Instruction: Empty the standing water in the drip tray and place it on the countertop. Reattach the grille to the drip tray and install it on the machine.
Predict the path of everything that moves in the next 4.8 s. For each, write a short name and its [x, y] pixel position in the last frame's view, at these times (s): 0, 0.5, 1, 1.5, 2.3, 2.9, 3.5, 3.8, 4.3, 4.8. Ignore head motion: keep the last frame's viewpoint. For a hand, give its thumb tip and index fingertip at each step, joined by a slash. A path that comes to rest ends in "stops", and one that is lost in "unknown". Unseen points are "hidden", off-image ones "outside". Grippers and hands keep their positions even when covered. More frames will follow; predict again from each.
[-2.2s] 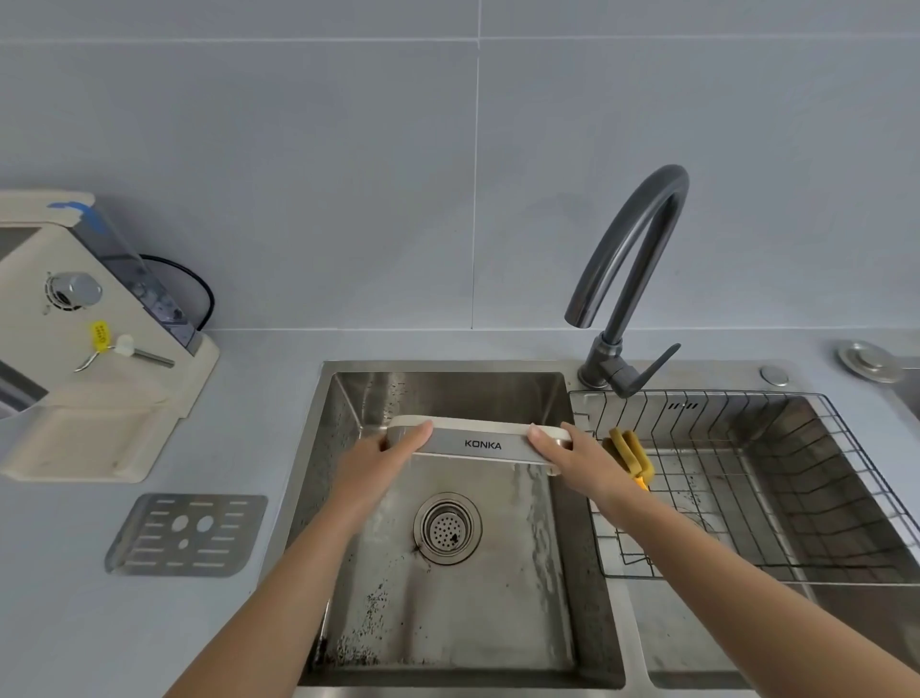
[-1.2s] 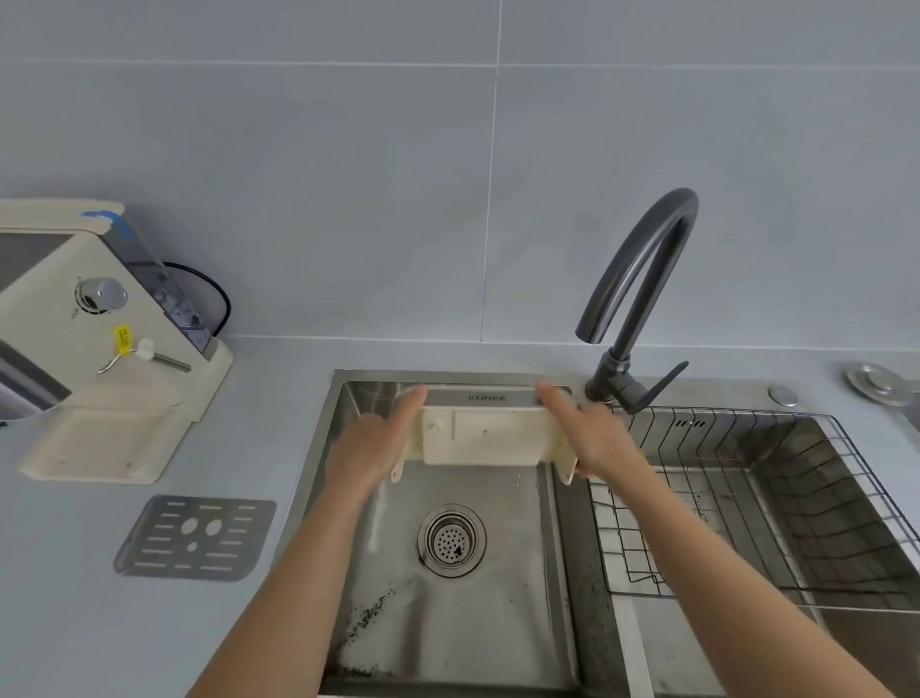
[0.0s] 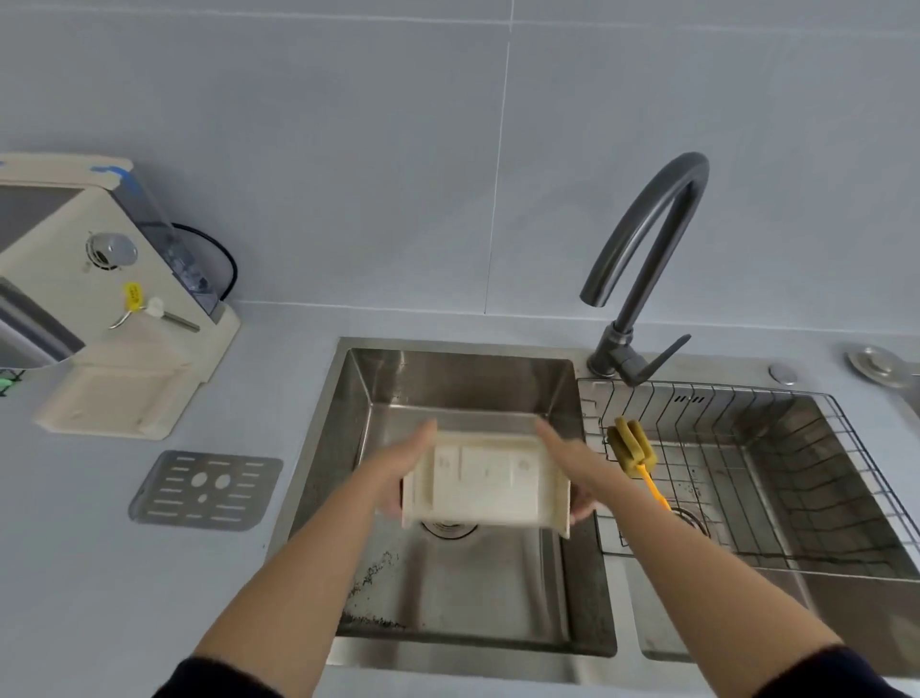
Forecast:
cream drip tray with red float: [486, 482] [479, 427] [484, 402] [468, 415] [409, 426] [272, 446] [173, 552] [167, 573] [176, 580] [176, 580]
left hand: [435, 412]/[410, 463] [421, 379]/[405, 418] [433, 444]/[410, 384] [415, 434]/[397, 378] [319, 433]/[324, 396] [172, 448]/[181, 415] [70, 558]/[97, 518] [65, 580]/[93, 551] [94, 516]/[101, 496] [124, 484]/[113, 483]
right hand: [533, 410]/[557, 449] [530, 376]/[552, 416] [554, 362]/[533, 378] [542, 396]/[521, 390] [482, 402]/[466, 393] [329, 434]/[318, 424] [210, 550]/[242, 496] [206, 575]/[240, 521] [217, 543]/[254, 517] [241, 499]/[255, 487]

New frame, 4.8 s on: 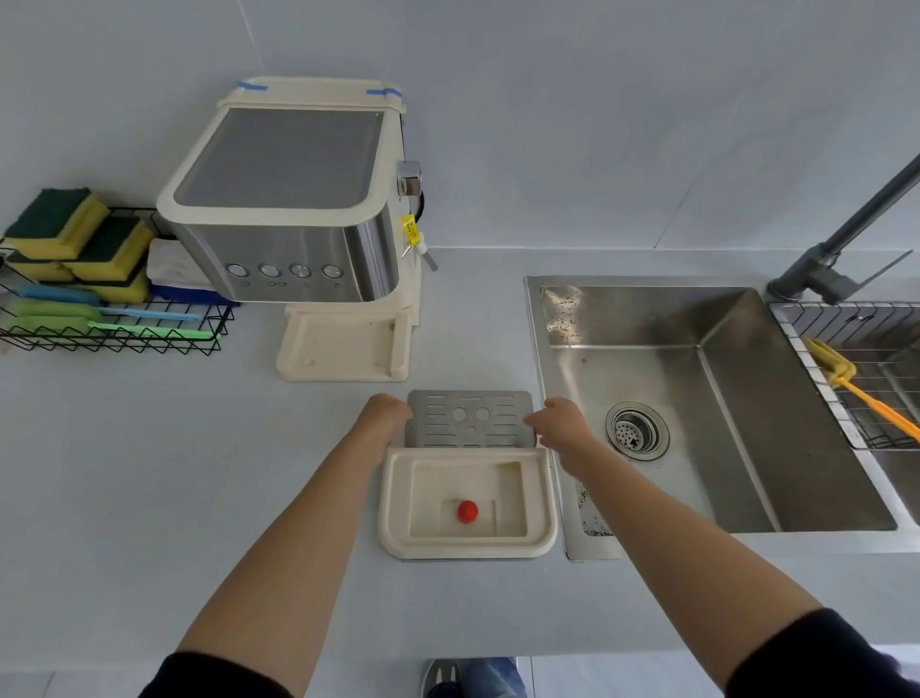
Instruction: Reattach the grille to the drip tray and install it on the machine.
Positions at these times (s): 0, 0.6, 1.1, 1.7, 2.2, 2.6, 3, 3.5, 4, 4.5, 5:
cream drip tray with red float: [467, 502] [467, 502] [467, 502] [467, 502] [467, 502] [467, 502] [468, 499] [469, 492] [433, 421] [355, 381] [350, 370]
slotted metal grille: [469, 420] [470, 418] [478, 401] [464, 472] [467, 495] [467, 496] [467, 498] [469, 490] [432, 414] [346, 372] [341, 357]
left hand: [399, 421]/[405, 418] [404, 422]/[414, 418] [402, 400]/[417, 398] [393, 470]/[389, 475] [381, 488]/[382, 500] [393, 485]/[392, 477] [432, 578]/[406, 483] [439, 571]/[415, 464] [402, 486]/[373, 393] [310, 432]/[293, 353] [300, 405]/[292, 334]
right hand: [527, 425]/[525, 416] [528, 428]/[528, 426] [550, 423]/[550, 418] [549, 486]/[541, 479] [545, 514]/[538, 514] [535, 498]/[532, 494] [488, 568]/[543, 467] [500, 554]/[543, 450] [471, 471]/[488, 387] [364, 420]/[387, 340] [351, 395]/[381, 331]

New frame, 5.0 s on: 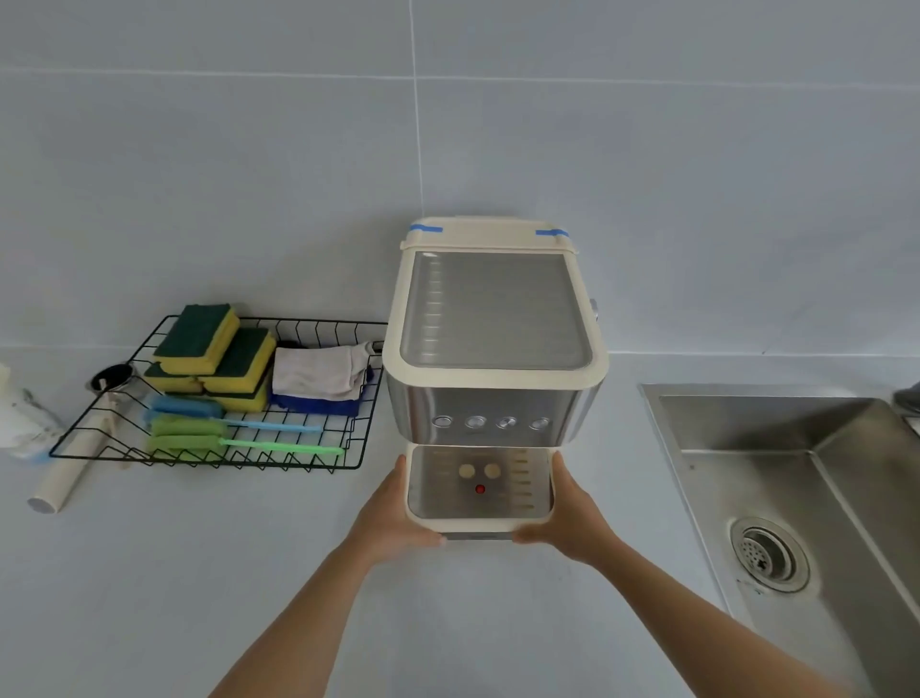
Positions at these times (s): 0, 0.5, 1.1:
left hand: [453, 545]/[426, 455] [451, 530]/[424, 442] [447, 520]/[419, 443]

